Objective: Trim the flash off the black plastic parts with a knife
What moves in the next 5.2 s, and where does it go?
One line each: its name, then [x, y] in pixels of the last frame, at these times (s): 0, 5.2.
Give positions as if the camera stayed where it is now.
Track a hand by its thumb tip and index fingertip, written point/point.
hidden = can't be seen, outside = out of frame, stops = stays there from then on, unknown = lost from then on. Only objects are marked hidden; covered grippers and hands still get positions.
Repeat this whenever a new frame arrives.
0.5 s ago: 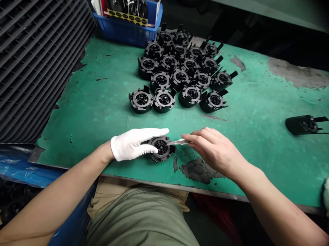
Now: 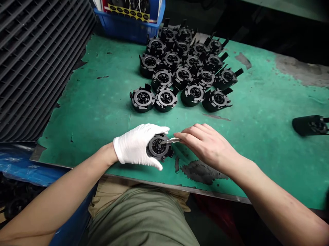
slim metal knife: [176, 140] [188, 133]
right hand: [186, 140]/[177, 136] [233, 158]/[227, 154]

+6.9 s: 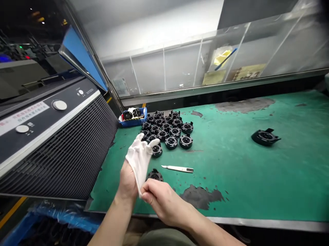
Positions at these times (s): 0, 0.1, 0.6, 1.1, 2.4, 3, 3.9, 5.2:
round black plastic part: [155, 176] [155, 176] [155, 176] [155, 176] [160, 169] [158, 172] stops
slim metal knife: [178, 168] [178, 168] [178, 168] [178, 168] [180, 179] [169, 178] [169, 178] [179, 174]
left hand: [133, 145]/[140, 136] [133, 140]/[141, 132] [121, 127]/[131, 120] [111, 128]/[115, 122] [163, 182]/[167, 165] [160, 185]/[166, 165] [159, 185]/[165, 165] [157, 176]/[165, 162]
right hand: [144, 191]/[146, 197] [141, 185]/[144, 190] [125, 165]/[127, 168] [138, 165]/[136, 166] [182, 182]/[178, 176] [175, 183]/[168, 174] [177, 184]/[167, 174] [182, 178]/[176, 170]

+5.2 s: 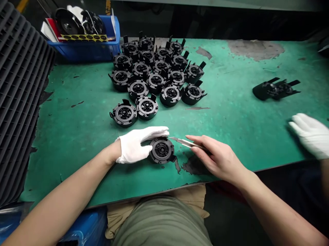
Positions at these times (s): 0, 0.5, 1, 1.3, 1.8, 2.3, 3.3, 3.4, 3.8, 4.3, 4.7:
slim metal knife: [188, 143] [183, 143] [180, 146] [180, 145] [178, 144] [178, 145] [180, 147] [179, 148] [186, 145] [178, 145] [176, 146]
left hand: [155, 150]/[166, 129] [164, 160]/[171, 136] [166, 171]/[171, 137] [165, 170]/[171, 137] [164, 168]/[171, 136] [164, 168]/[171, 137] [164, 168]/[170, 136] [164, 169]/[171, 136] [163, 162]/[168, 133] [165, 178]/[172, 137] [165, 174]/[171, 136]
right hand: [194, 149]/[187, 139] [190, 143]/[185, 140] [187, 146]/[182, 142] [188, 145]/[182, 141] [186, 145]/[181, 142] [188, 145]/[180, 142] [189, 150]/[184, 145] [188, 150]/[183, 145] [194, 150]/[190, 143] [187, 145]/[181, 142] [185, 146]/[178, 143]

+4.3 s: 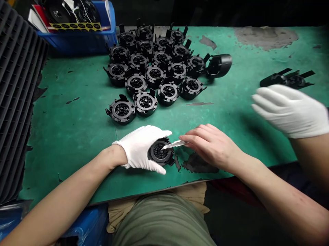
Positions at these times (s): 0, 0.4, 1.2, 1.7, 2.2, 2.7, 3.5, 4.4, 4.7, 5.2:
slim metal knife: [178, 143] [176, 144] [178, 146] [178, 149] [182, 148] [184, 149] [177, 150] [178, 149] [181, 152] [191, 148]
left hand: [164, 176]/[172, 134] [164, 173]/[171, 133] [164, 171]/[171, 134] [165, 170]/[169, 139] [164, 167]/[171, 135] [166, 169]/[171, 136] [165, 171]/[170, 136] [164, 171]/[172, 136] [164, 171]/[171, 135] [160, 153]/[166, 128]
right hand: [188, 143]/[181, 139] [186, 143]/[178, 140] [189, 147]/[180, 143] [193, 150]/[182, 146] [191, 152]/[186, 146] [191, 152]/[187, 149] [196, 153]/[180, 145] [195, 153]/[180, 145] [187, 156]/[181, 149] [192, 152]/[190, 143]

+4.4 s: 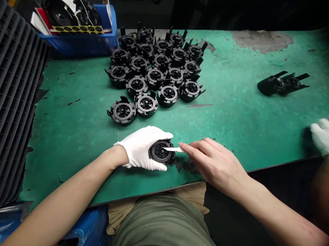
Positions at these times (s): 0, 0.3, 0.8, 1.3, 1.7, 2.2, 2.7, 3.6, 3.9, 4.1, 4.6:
round black plastic part: [162, 151] [162, 150] [163, 146] [162, 147] [163, 148] [162, 147] [162, 147] [162, 148] [162, 147] [162, 147] [166, 159]
slim metal knife: [178, 150] [181, 153] [191, 149] [183, 149] [181, 146] [182, 147] [180, 146] [179, 151] [180, 152] [182, 151] [182, 158]
left hand: [165, 171]/[172, 136] [165, 171]/[171, 136] [161, 154]/[166, 129] [165, 167]/[168, 131] [165, 166]/[169, 131] [166, 166]/[168, 135] [165, 166]/[169, 135] [167, 164]/[164, 147] unknown
right hand: [195, 154]/[181, 146] [187, 157]/[181, 150] [192, 153]/[190, 144] [190, 154]/[186, 148] [187, 150]/[184, 144] [191, 150]/[185, 144] [190, 150]/[184, 144] [194, 159]/[186, 150] [193, 159]/[185, 149] [191, 157]/[187, 149] [188, 166]/[183, 157]

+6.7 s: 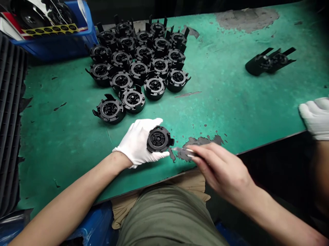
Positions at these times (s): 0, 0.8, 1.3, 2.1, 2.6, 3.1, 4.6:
slim metal knife: [187, 152] [175, 137] [176, 139] [177, 145] [180, 139] [177, 139] [177, 141]
left hand: [167, 156]/[162, 123] [167, 155]/[160, 138] [167, 153]/[161, 139] [166, 159]/[160, 136] [169, 169]/[159, 131] [165, 158]/[166, 130] [168, 158]/[160, 122]
right hand: [192, 159]/[186, 148] [183, 140]/[179, 133] [187, 140]/[181, 134] [191, 149]/[182, 141] [187, 142]/[182, 136] [190, 140]/[180, 137] [186, 143]/[179, 135]

